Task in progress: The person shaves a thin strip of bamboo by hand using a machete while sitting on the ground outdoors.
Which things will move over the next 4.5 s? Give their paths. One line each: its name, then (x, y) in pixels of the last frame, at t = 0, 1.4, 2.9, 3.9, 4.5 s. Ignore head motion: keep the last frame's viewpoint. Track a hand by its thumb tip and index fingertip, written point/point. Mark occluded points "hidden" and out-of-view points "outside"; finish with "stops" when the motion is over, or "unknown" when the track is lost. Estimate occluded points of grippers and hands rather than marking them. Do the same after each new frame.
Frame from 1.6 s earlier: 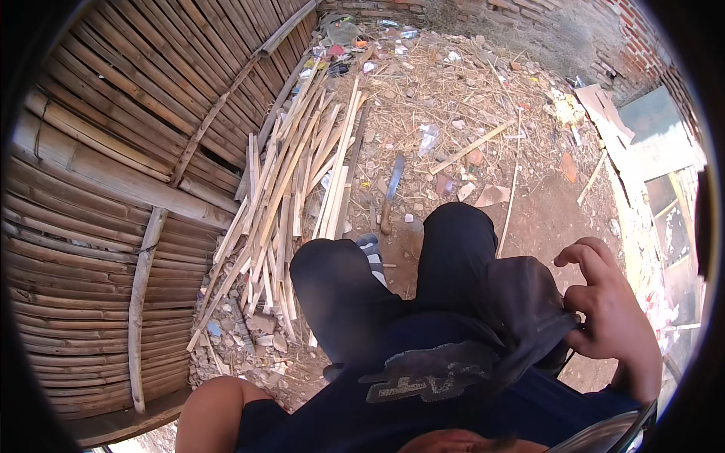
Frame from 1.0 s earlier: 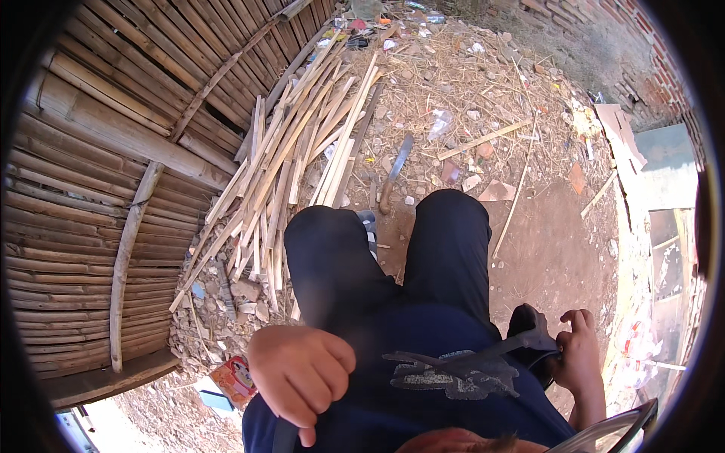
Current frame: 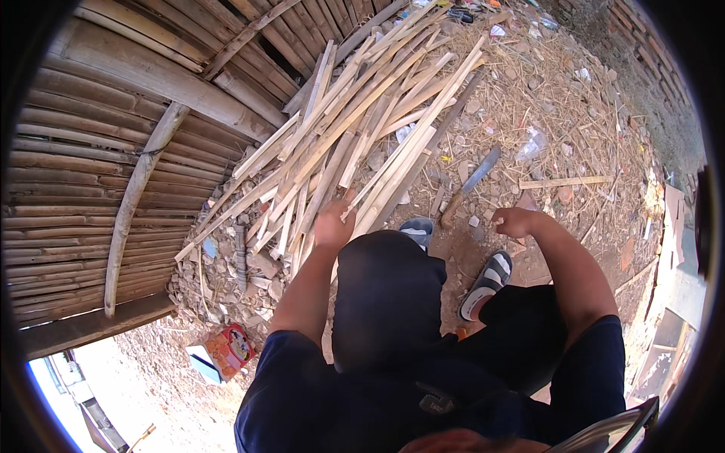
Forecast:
machete with wooden handle: (470, 185) (477, 194) (596, 103) (522, 137) (602, 118)
long pale bamboo strip: (420, 128) (427, 127) (515, 67) (565, 131) (570, 131)
left hand: (354, 211)/(346, 204) (354, 228)/(347, 218) (430, 119)/(394, 120) (445, 154)/(415, 148) (463, 153)/(426, 148)
right hand: (493, 227)/(491, 218) (454, 232)/(457, 228) (590, 185)/(599, 170) (563, 207)/(574, 182) (592, 199)/(601, 184)

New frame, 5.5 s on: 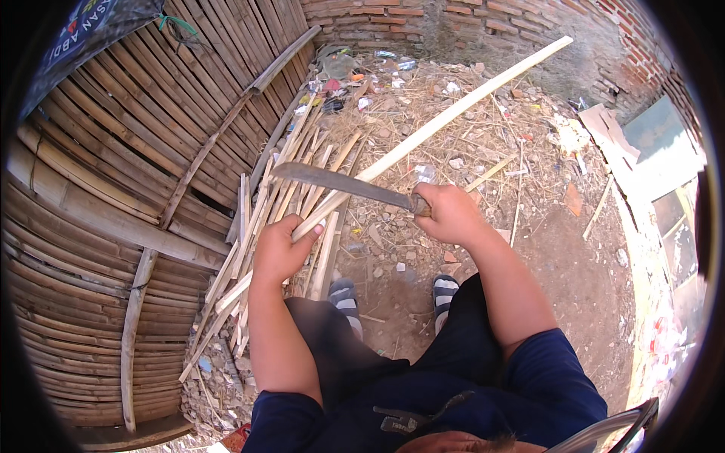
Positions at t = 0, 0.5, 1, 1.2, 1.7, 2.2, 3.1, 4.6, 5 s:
machete with wooden handle: (362, 189) (350, 214) (370, 186) (360, 195) (350, 224) (369, 190) (417, 131) (347, 218) (389, 142)
long pale bamboo strip: (377, 168) (369, 179) (372, 166) (379, 175) (377, 174) (375, 172) (368, 157) (367, 188) (371, 169)
right hand: (422, 214)/(425, 196) (412, 230)/(411, 210) (416, 221)/(420, 204) (418, 218)/(420, 200) (414, 232)/(413, 217) (417, 222)/(421, 208) (442, 188)/(447, 177) (410, 229)/(409, 213) (424, 200)/(427, 187)

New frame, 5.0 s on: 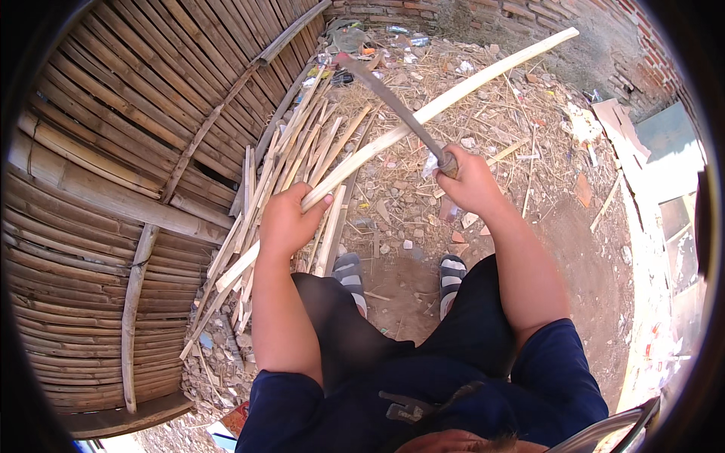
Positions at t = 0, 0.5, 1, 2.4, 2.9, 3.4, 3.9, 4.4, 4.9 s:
machete with wooden handle: (404, 114) (450, 97) (451, 89) (382, 161) (431, 107) (474, 98) (461, 99) (401, 140) (369, 184)
long pale bamboo strip: (385, 140) (384, 118) (381, 117) (396, 148) (384, 139) (388, 145) (393, 152) (393, 147) (392, 137)
left hand: (330, 198)/(313, 202) (310, 197)/(296, 201) (312, 199)/(299, 205) (337, 201)/(319, 206) (325, 198)/(306, 197) (319, 197)/(303, 194) (314, 201)/(307, 194) (313, 203)/(305, 201) (322, 196)/(313, 197)
right hand: (439, 176)/(442, 162) (460, 160)/(465, 148) (462, 158)/(466, 146) (433, 195)/(435, 180) (452, 172)/(456, 157) (468, 155)/(476, 142) (472, 158)/(478, 144) (446, 180)/(450, 165) (428, 206)/(427, 187)

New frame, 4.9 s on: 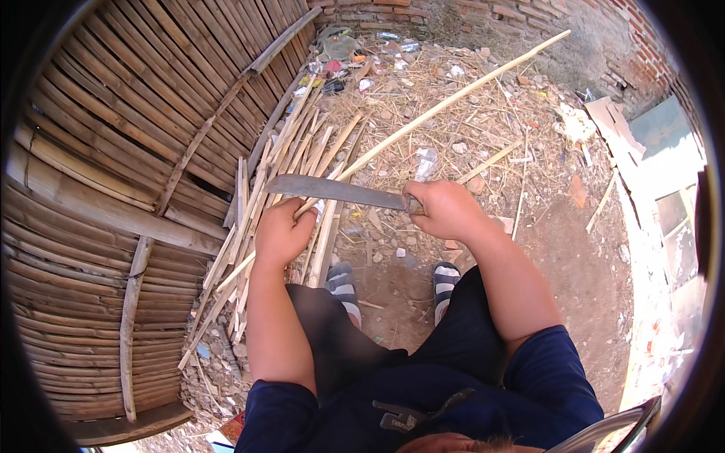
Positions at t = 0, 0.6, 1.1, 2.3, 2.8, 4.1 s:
machete with wooden handle: (358, 195) (362, 191) (374, 165) (362, 190) (365, 185) (411, 142)
long pale bamboo strip: (379, 147) (376, 160) (376, 150) (378, 144) (377, 130) (387, 115)
right hand: (417, 215)/(416, 196) (417, 209)/(419, 194) (420, 203)/(422, 185) (421, 212)/(419, 194) (423, 208)/(422, 191) (449, 182)/(450, 171)

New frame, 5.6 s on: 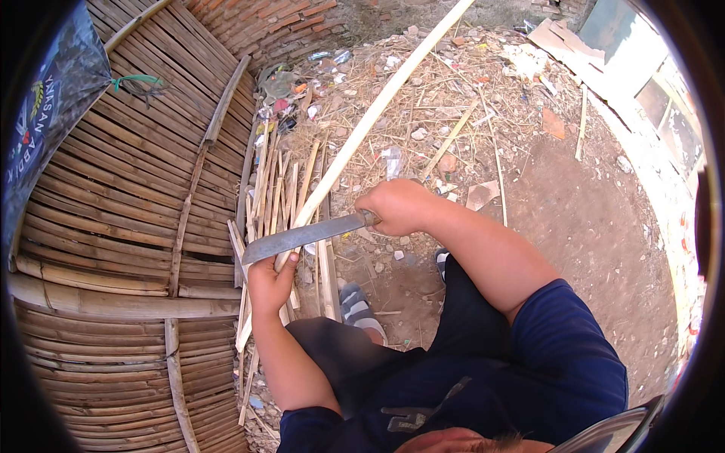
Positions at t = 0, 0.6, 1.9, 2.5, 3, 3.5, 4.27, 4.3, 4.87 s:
machete with wooden handle: (321, 231) (315, 218) (323, 219) (319, 219) (328, 183) (343, 133) (330, 184) (322, 214) (331, 176)
long pale bamboo strip: (338, 165) (334, 160) (341, 162) (339, 163) (334, 154) (323, 156) (334, 166) (337, 171) (338, 161)
right hand: (375, 225)/(371, 207) (363, 224)/(367, 202) (371, 227)/(371, 205) (363, 230)/(365, 207) (367, 209)/(370, 188) (378, 177)/(388, 162) (372, 212)/(376, 192) (371, 220)/(373, 200) (379, 200)/(378, 184)

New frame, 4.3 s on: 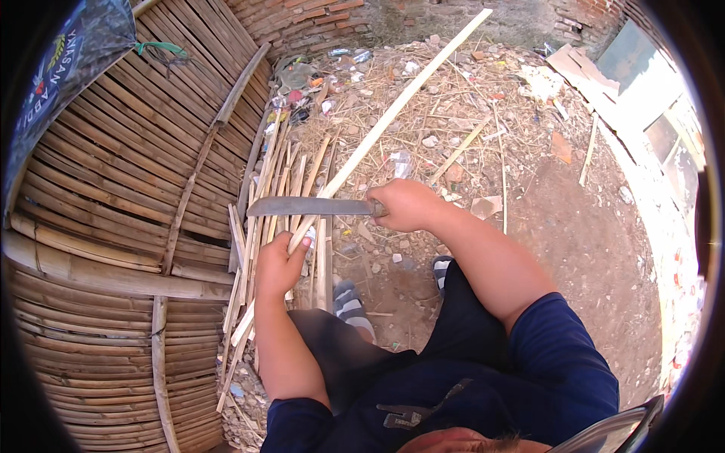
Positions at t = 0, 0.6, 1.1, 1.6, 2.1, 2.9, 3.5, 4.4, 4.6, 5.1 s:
machete with wooden handle: (328, 207) (343, 171) (370, 128) (384, 113) (422, 92) (467, 115) (459, 113) (454, 109) (449, 107) (448, 109)
long pale bamboo strip: (349, 166) (351, 157) (340, 158) (339, 159) (350, 155) (405, 155) (403, 152) (414, 145) stops
right hand: (376, 219)/(381, 199) (387, 200)/(388, 185) (398, 176)/(406, 162) (396, 172)/(405, 158) (406, 141)/(413, 141) (427, 124)/(426, 129) (420, 125)/(422, 128) (414, 131)/(424, 129) (408, 134)/(416, 131) (411, 133)/(416, 131)

